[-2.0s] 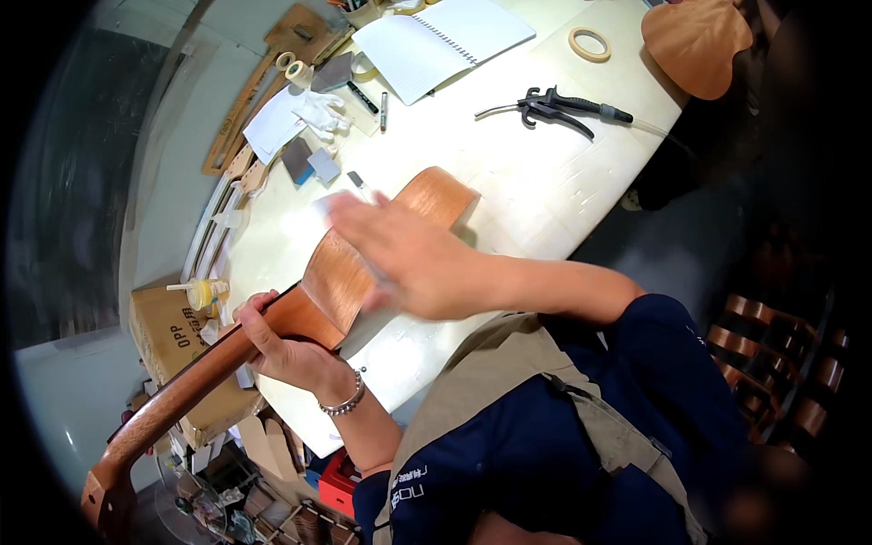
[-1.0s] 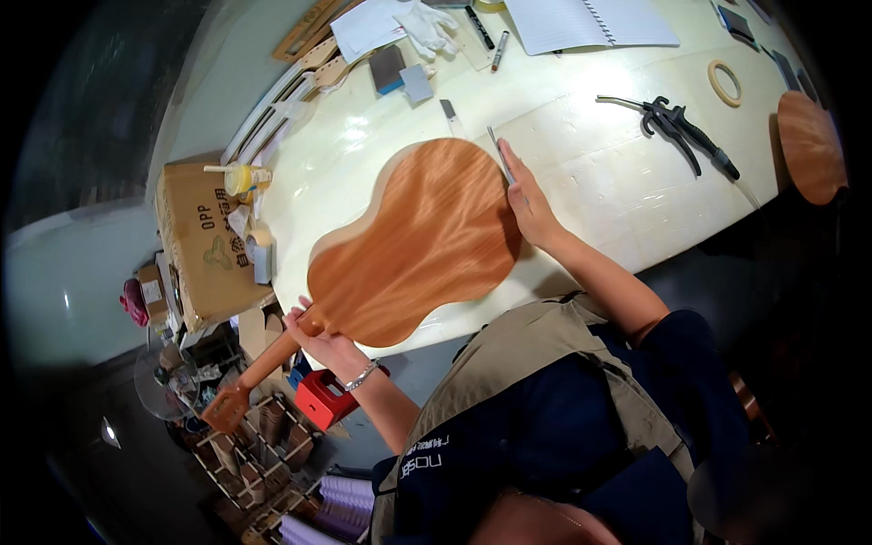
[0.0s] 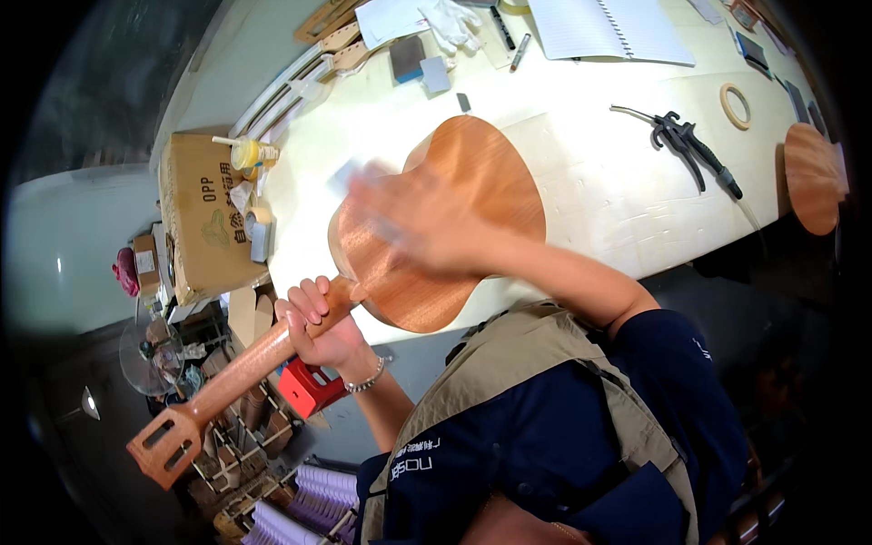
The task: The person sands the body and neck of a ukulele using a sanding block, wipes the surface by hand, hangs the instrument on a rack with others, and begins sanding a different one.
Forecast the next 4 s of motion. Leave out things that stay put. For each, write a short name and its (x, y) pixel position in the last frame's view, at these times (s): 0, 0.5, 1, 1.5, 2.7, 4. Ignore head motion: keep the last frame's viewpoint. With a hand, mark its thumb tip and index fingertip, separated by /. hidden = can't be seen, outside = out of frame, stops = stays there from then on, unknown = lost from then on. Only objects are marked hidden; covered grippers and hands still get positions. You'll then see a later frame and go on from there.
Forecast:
wooden ukulele: (395, 272) (383, 256) (384, 252) (379, 246) (394, 231) (403, 205)
gray sanding block: (357, 188) (364, 168) (401, 194) (427, 237) (405, 119) (344, 252)
left hand: (291, 309)/(300, 320) (284, 294)/(295, 307) (287, 293)/(299, 307) (283, 291)/(298, 306) (272, 273)/(290, 290) (283, 277)/(299, 292)
right hand: (397, 247)/(368, 193) (403, 222)/(381, 174) (424, 258)/(407, 205) (448, 312)/(430, 252) (412, 181)/(394, 136) (391, 308)/(362, 250)

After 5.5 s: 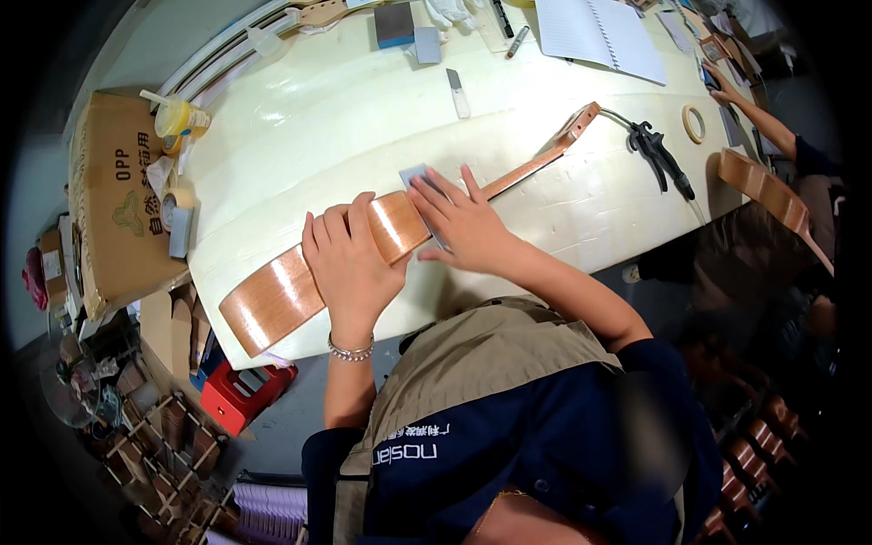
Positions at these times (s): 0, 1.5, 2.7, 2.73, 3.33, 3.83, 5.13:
wooden ukulele: (392, 226) (398, 228) (393, 235) (393, 233) (391, 231) (403, 257) (410, 207)
gray sanding block: (418, 188) (587, 101) (508, 170) (474, 186) (535, 152) (547, 146) (445, 185)
left hand: (406, 251)/(371, 196) (399, 256)/(364, 208) (448, 294)/(430, 247) (449, 294)/(431, 247) (446, 296)/(428, 248) (398, 233)/(373, 212) (413, 228)/(377, 171)
right hand: (425, 260)/(421, 194) (571, 151)/(575, 111) (505, 212)/(513, 167) (475, 237)/(479, 190) (517, 199)/(519, 162) (529, 185)/(542, 149) (447, 232)/(456, 182)

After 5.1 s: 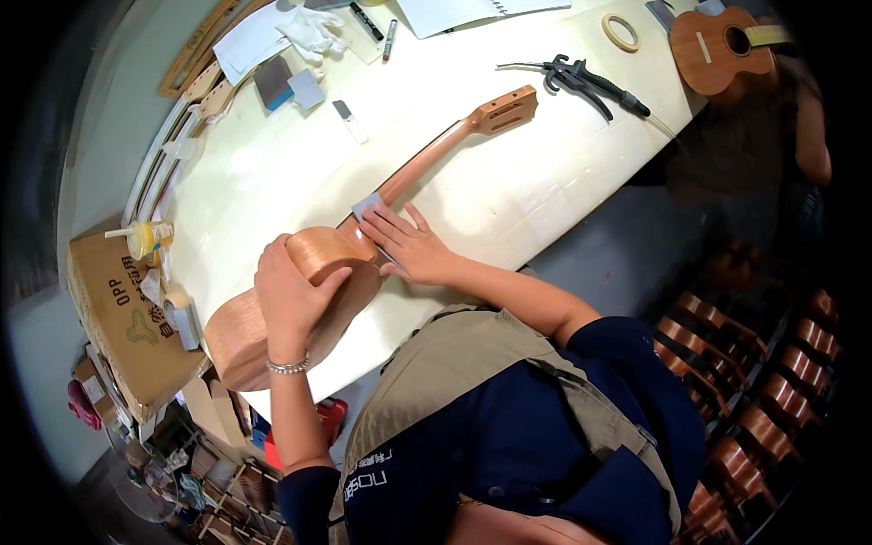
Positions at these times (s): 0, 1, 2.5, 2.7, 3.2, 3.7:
wooden ukulele: (331, 256) (337, 305) (367, 198) (340, 221) (308, 242) (341, 313)
gray sanding block: (371, 214) (470, 132) (551, 85) (561, 97) (477, 111) (447, 150)
left hand: (342, 272)/(290, 238) (354, 322)/(302, 304) (373, 222)/(366, 215) (353, 237)/(343, 238) (323, 255)/(317, 246) (392, 239)/(395, 209)
right hand: (391, 254)/(378, 207) (471, 177)/(468, 139) (552, 149)/(555, 92) (551, 148)/(558, 92) (490, 178)/(489, 128) (447, 213)/(443, 166)

